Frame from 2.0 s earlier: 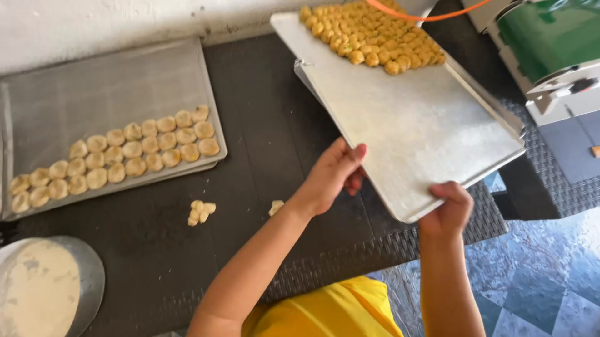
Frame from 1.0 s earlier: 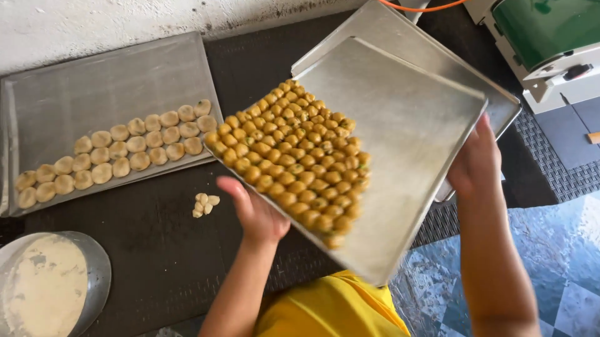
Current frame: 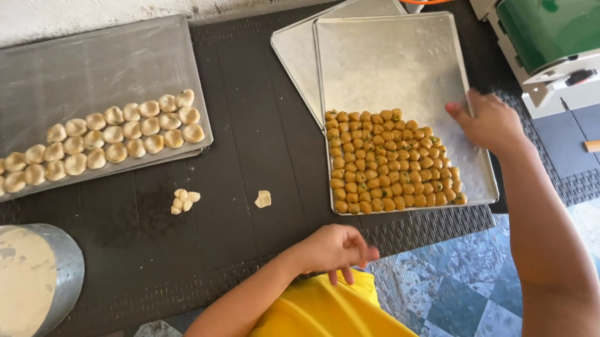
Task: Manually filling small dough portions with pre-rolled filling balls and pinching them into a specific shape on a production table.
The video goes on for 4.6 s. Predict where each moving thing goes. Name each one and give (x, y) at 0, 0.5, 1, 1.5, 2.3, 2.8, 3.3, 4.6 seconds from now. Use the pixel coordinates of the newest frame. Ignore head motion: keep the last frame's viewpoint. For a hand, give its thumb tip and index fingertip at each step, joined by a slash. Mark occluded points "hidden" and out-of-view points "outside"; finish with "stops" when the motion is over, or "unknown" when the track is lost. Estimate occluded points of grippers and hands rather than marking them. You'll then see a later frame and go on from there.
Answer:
metal tray of filling balls: (401, 112) (400, 108) (379, 83) (384, 78) (379, 84) stops
empty metal tray: (377, 64) (377, 64) (361, 90) hidden hidden hidden hidden hidden
bunch of yellow filling balls: hidden hidden hidden (325, 103) (331, 105) (325, 114) (334, 134) (308, 166)
left hand: (379, 255)/(363, 260) (355, 222)/(334, 155) (365, 215)/(331, 138) (356, 181)/(327, 110) (346, 83)/(338, 85) (340, 107)/(336, 100) (363, 135)/(349, 128) (320, 133)/(308, 124)
right hand: (446, 103)/(469, 92) (461, 212)/(486, 130) (447, 165)/(476, 107) (443, 156)/(467, 106) (401, 161)/(415, 115) (398, 158)/(412, 111) (396, 165)/(412, 111) (310, 188)/(322, 127)

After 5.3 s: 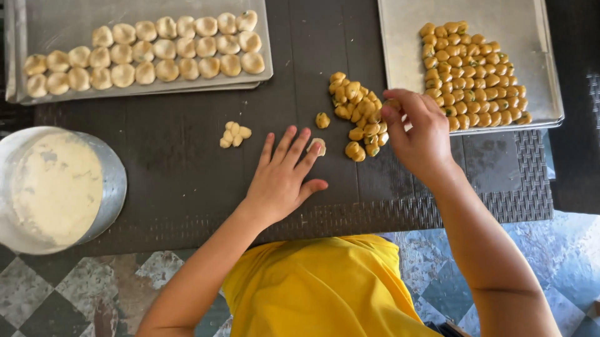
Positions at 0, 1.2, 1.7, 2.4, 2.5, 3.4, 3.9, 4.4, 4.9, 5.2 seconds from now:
small white dough portion: (318, 147) (314, 158) (296, 166) (294, 181) (294, 181) (296, 75) stops
small white dough portion: hidden hidden hidden hidden hidden (246, 130) (287, 169) (287, 177) (291, 179) (286, 182)
yellow filling ball: (322, 120) (322, 120) (322, 120) (322, 120) (322, 120) (322, 120) (322, 120) (322, 120) (288, 186) hidden
left hand: (328, 186)/(321, 142) (312, 161)/(310, 150) (297, 171)/(291, 156) (257, 161)/(257, 151) (237, 149)/(237, 144) (245, 135)/(241, 129) (264, 175)/(266, 156) (303, 221)/(289, 173) (286, 177)/(284, 174) (287, 186)/(278, 171)
right hand: (385, 107)/(386, 96) (312, 165)/(307, 144) (302, 164)/(298, 164) (285, 185)/(288, 156) (288, 185)/(293, 157) (280, 153)/(275, 134) (282, 172)/(279, 155) (299, 167)/(289, 137) (290, 192)/(289, 183) (282, 187)/(284, 176)

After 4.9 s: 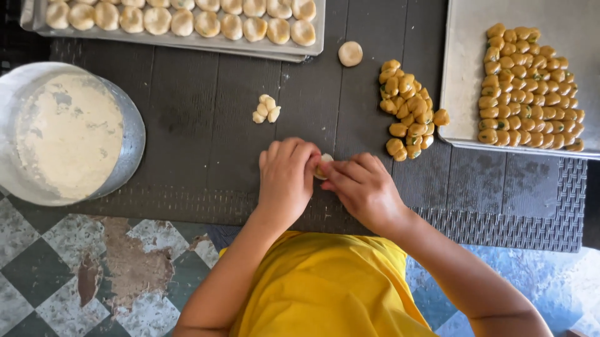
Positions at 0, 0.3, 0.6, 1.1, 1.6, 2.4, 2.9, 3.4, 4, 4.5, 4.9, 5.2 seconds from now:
small white dough portion: (323, 166) (319, 169) (326, 168) (321, 167) (318, 170) (380, 45) (367, 34) stops
small white dough portion: hidden hidden hidden hidden hidden (250, 112) (286, 140) (320, 166) (316, 167) (322, 170) (326, 156) (316, 165)
yellow filling ball: (441, 117) (441, 117) (441, 117) (441, 117) (441, 117) (441, 117) (441, 117) (385, 140) (317, 168) (324, 174) hidden hidden
left hand: (320, 163)/(318, 159) (321, 173)/(316, 155) (316, 169)/(316, 157) (323, 167)/(318, 158) (312, 169)/(319, 152) (247, 118)/(251, 113) (325, 194)/(321, 156) (328, 210)/(326, 163) (311, 161)/(311, 160) (313, 174)/(311, 162) (334, 175)/(325, 144) (312, 175)/(315, 172)
right hand: (324, 179)/(323, 170) (318, 173)/(320, 162) (329, 165)/(325, 152) (322, 173)/(319, 155) (315, 172)/(321, 148) (388, 54)/(382, 65) (315, 184)/(316, 172) (432, 123)/(430, 103) (319, 177)/(318, 168) (322, 182)/(322, 157) (332, 152)/(330, 148) (324, 163)/(318, 156)

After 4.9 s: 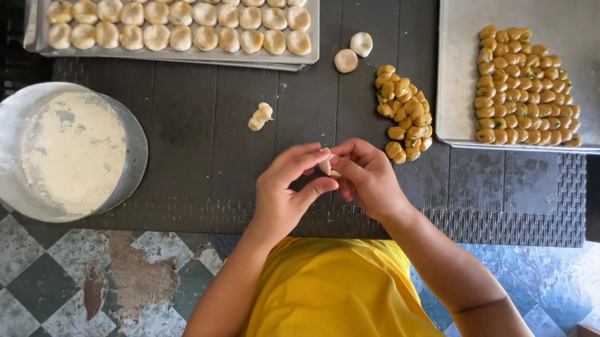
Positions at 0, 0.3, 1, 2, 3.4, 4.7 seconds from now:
small white dough portion: (327, 164) (318, 172) (322, 180) (375, 41) stops
yellow filling ball: hidden hidden hidden hidden (332, 190) (360, 128)
yellow filling ball: hidden hidden hidden hidden (348, 185) (325, 165)
left hand: (336, 182)/(326, 152) (315, 183)/(317, 179) (274, 130)/(268, 114) (329, 202)/(323, 160) (316, 168)/(318, 164) (316, 173)/(310, 157)
right hand: (333, 159)/(331, 155) (325, 171)/(319, 164) (318, 187)/(316, 155) (321, 188)/(320, 175) (346, 195)/(349, 177) (326, 162)/(324, 154)

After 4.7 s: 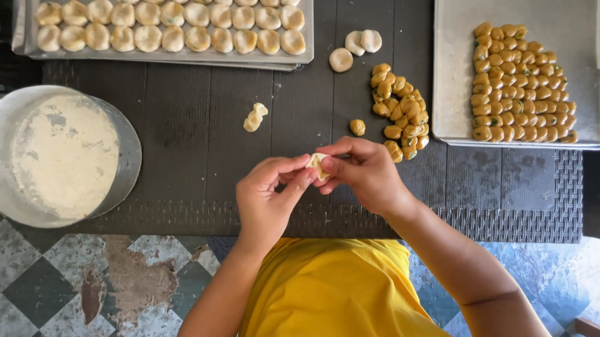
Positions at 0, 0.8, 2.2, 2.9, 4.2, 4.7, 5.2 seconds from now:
small white dough portion: (319, 167) (311, 172) (378, 21) stops
small white dough portion: hidden hidden (324, 141) (313, 167) (317, 160) (316, 169) (319, 177)
small white dough portion: hidden hidden (278, 154) (250, 154) stops
left hand: (312, 174)/(306, 159) (302, 175)/(305, 151) (263, 164)/(264, 156) (319, 200)/(306, 161) (321, 175)/(316, 162) (315, 182)/(316, 177) (268, 171)/(273, 152)
right hand: (322, 163)/(320, 155) (307, 175)/(310, 160) (321, 149)/(315, 135) (320, 176)/(314, 148) (319, 165)/(316, 156) (323, 172)/(310, 157) (311, 184)/(314, 150)

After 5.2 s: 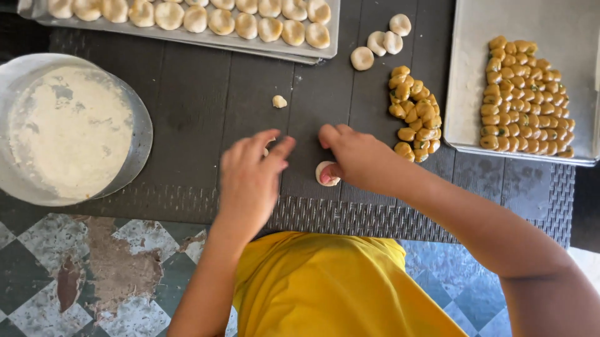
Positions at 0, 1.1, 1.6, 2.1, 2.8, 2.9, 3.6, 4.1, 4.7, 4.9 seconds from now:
small white dough portion: (327, 173) (415, 53) stops
small white dough portion: (267, 148) (334, 151) (335, 159) (333, 157) (330, 159) (332, 159) (332, 153) (318, 160) (317, 165) (319, 171)
yellow filling ball: hidden hidden hidden (379, 142) (330, 161) (332, 163) hidden hidden hidden hidden
left hand: (285, 162)/(292, 143) (342, 192)/(339, 159) (340, 206)/(336, 159) (328, 162)/(334, 146) (322, 155)/(325, 149) (325, 162)/(329, 159) (335, 172)/(337, 160) (319, 173)/(327, 161) (287, 113)/(288, 90) (284, 115)/(291, 111)
right hand: (322, 179)/(328, 146) (337, 173)/(339, 161) (403, 153)/(402, 143) (377, 153)/(383, 133) (332, 172)/(332, 160) (344, 168)/(338, 157) (336, 160)/(329, 150) (331, 158)/(323, 146) (318, 167)/(319, 138) (317, 173)/(322, 164)

